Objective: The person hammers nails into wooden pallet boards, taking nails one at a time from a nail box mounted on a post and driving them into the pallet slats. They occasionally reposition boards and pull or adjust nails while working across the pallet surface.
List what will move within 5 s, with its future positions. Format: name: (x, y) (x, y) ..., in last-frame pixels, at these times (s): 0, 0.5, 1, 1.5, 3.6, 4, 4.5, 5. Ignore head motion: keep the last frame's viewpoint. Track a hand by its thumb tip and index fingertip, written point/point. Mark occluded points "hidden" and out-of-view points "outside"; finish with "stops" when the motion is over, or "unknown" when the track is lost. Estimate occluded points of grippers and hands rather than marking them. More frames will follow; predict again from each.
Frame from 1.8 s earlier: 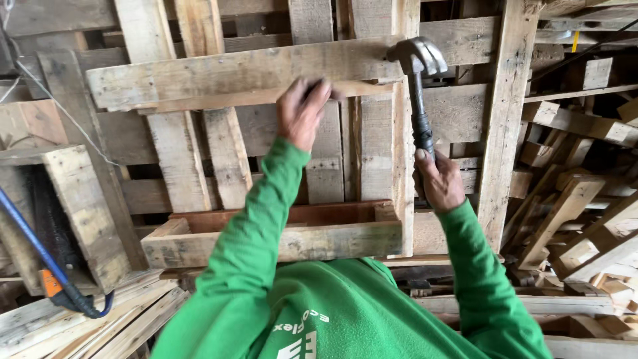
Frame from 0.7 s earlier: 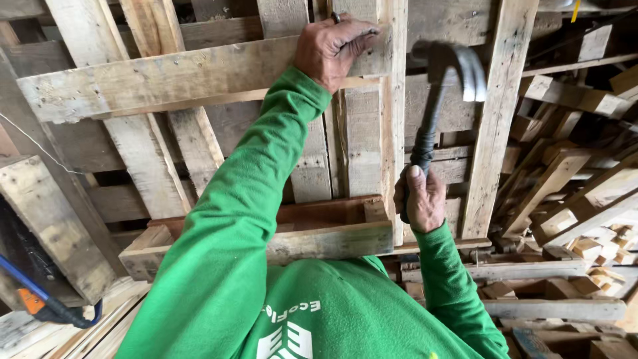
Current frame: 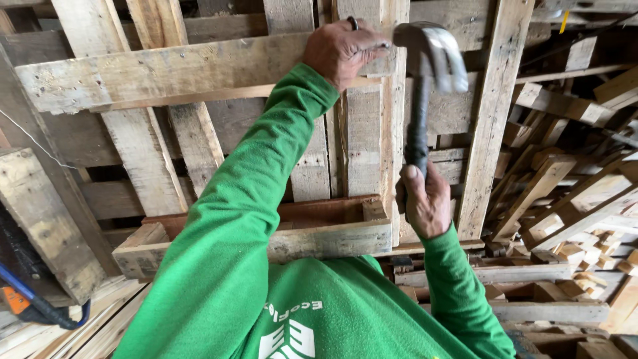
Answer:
claw hammer: (421, 108) (608, 179) (602, 114) (553, 60) (374, 109) (229, 220) (50, 241) (26, 260)
left hand: (382, 51)/(387, 40) (374, 18)/outside outside outside (281, 2)/(299, 20) (141, 191)/(156, 195) outside/(1, 232) (29, 282)/(49, 268)
right hand: (413, 172)/(405, 177) (558, 226)/(519, 185) (559, 162)/(529, 173) (508, 150)/(476, 166) (376, 167)/(376, 181) (252, 260)/(265, 258) (84, 262)/(100, 261) (207, 237)/(200, 226)

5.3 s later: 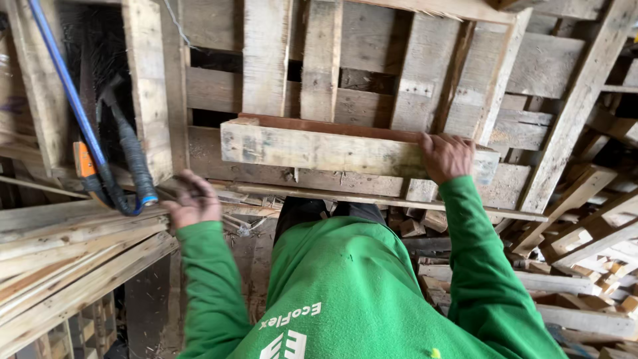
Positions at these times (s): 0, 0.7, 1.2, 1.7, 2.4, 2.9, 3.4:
wooden pallet with three cross beams: (374, 30) (354, 52) (363, 47) (457, 39) (438, 77) (435, 116) (425, 25)
left hand: (153, 199)/(175, 173) (235, 194)/(238, 186) (239, 189)/(243, 187) (257, 122)/(263, 119) (279, 155)/(252, 150) (248, 133)/(254, 131) outside
right hand: (420, 135)/(427, 142) (355, 211)/(356, 206) (397, 33)/(408, 49) (513, 82)/(506, 88) (481, 122)/(467, 127) (458, 155)/(444, 160) (441, 8)/(432, 20)

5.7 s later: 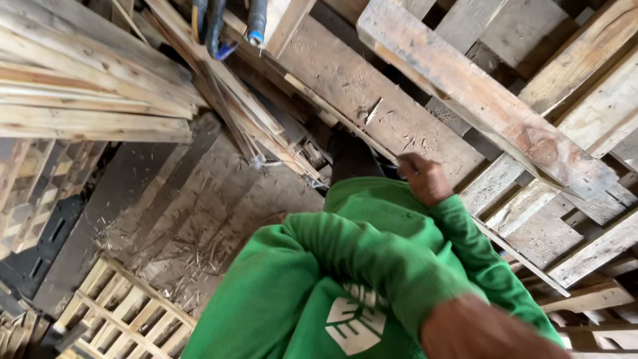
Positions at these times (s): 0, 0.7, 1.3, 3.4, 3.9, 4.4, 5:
claw hammer: (258, 15) outside outside outside outside outside outside
left hand: outside outside outside outside outside outside (182, 15)/(190, 1)
right hand: (402, 163)/(400, 158) (324, 9)/(323, 4) outside outside unknown

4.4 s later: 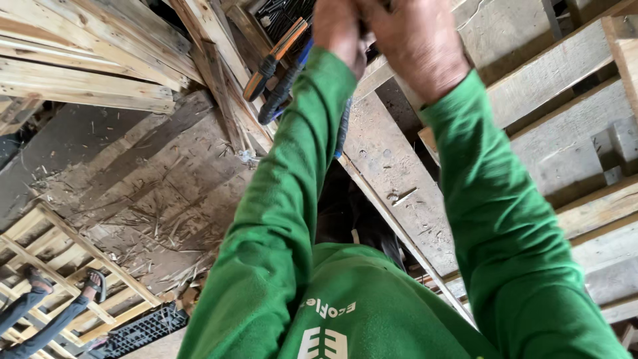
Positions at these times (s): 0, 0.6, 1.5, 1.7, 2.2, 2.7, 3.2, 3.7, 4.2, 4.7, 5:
claw hammer: (346, 115) (337, 71) (473, 209) (467, 275) outside (441, 301) (471, 321) (488, 351) outside outside outside
bunch of nails: hidden (270, 132) (396, 227) (465, 259) (555, 316) (512, 294) (522, 286) (532, 278) (517, 269) (519, 272) (524, 269)
left hand: outside (256, 109)/(268, 88) (398, 211)/(402, 210) (479, 244)/(475, 248) (557, 333)/(559, 322) (514, 304)/(522, 305) (502, 304)/(512, 301) (539, 283)/(545, 280) (527, 275)/(528, 269) (525, 280)/(531, 271) (532, 273)/(531, 272)

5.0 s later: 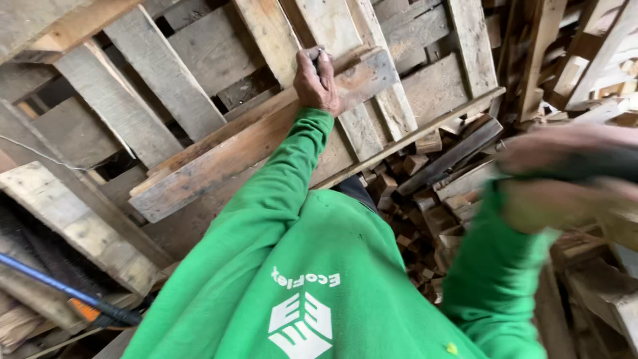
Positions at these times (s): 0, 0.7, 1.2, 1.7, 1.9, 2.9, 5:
claw hammer: (598, 168) (385, 116) (343, 123) (338, 143) (326, 136) (328, 128) (368, 60)
bunch of nails: (316, 63) (231, 80) (236, 137) (264, 120) (261, 121) hidden hidden
left hand: (321, 54)/(322, 53) (248, 74)/(250, 76) (248, 123)/(247, 121) (274, 111)/(273, 104) (272, 109)/(270, 102) (178, 83)/(173, 78) (142, 139)/(158, 141)
right hand: (557, 162)/(521, 162) (380, 153)/(378, 163) (349, 161)/(352, 163) (342, 189)/(344, 189) (343, 171)/(346, 182) (356, 144)/(357, 155) (375, 123)/(371, 133)

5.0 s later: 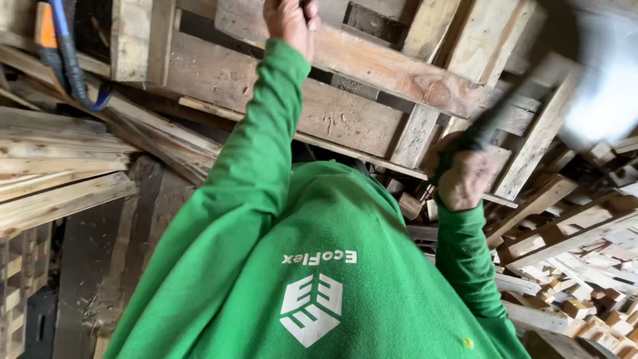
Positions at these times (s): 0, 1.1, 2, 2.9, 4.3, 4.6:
claw hammer: (508, 100) (375, 103) (313, 78) (280, 45) hidden outside
left hand: outside (242, 15)/(248, 17) (249, 5)/outside outside outside outside
right hand: (465, 147)/(446, 154) (366, 155)/(360, 165) (314, 121)/(318, 140) (296, 77)/(301, 99) outside/(386, 17) (329, 36)/(328, 63)

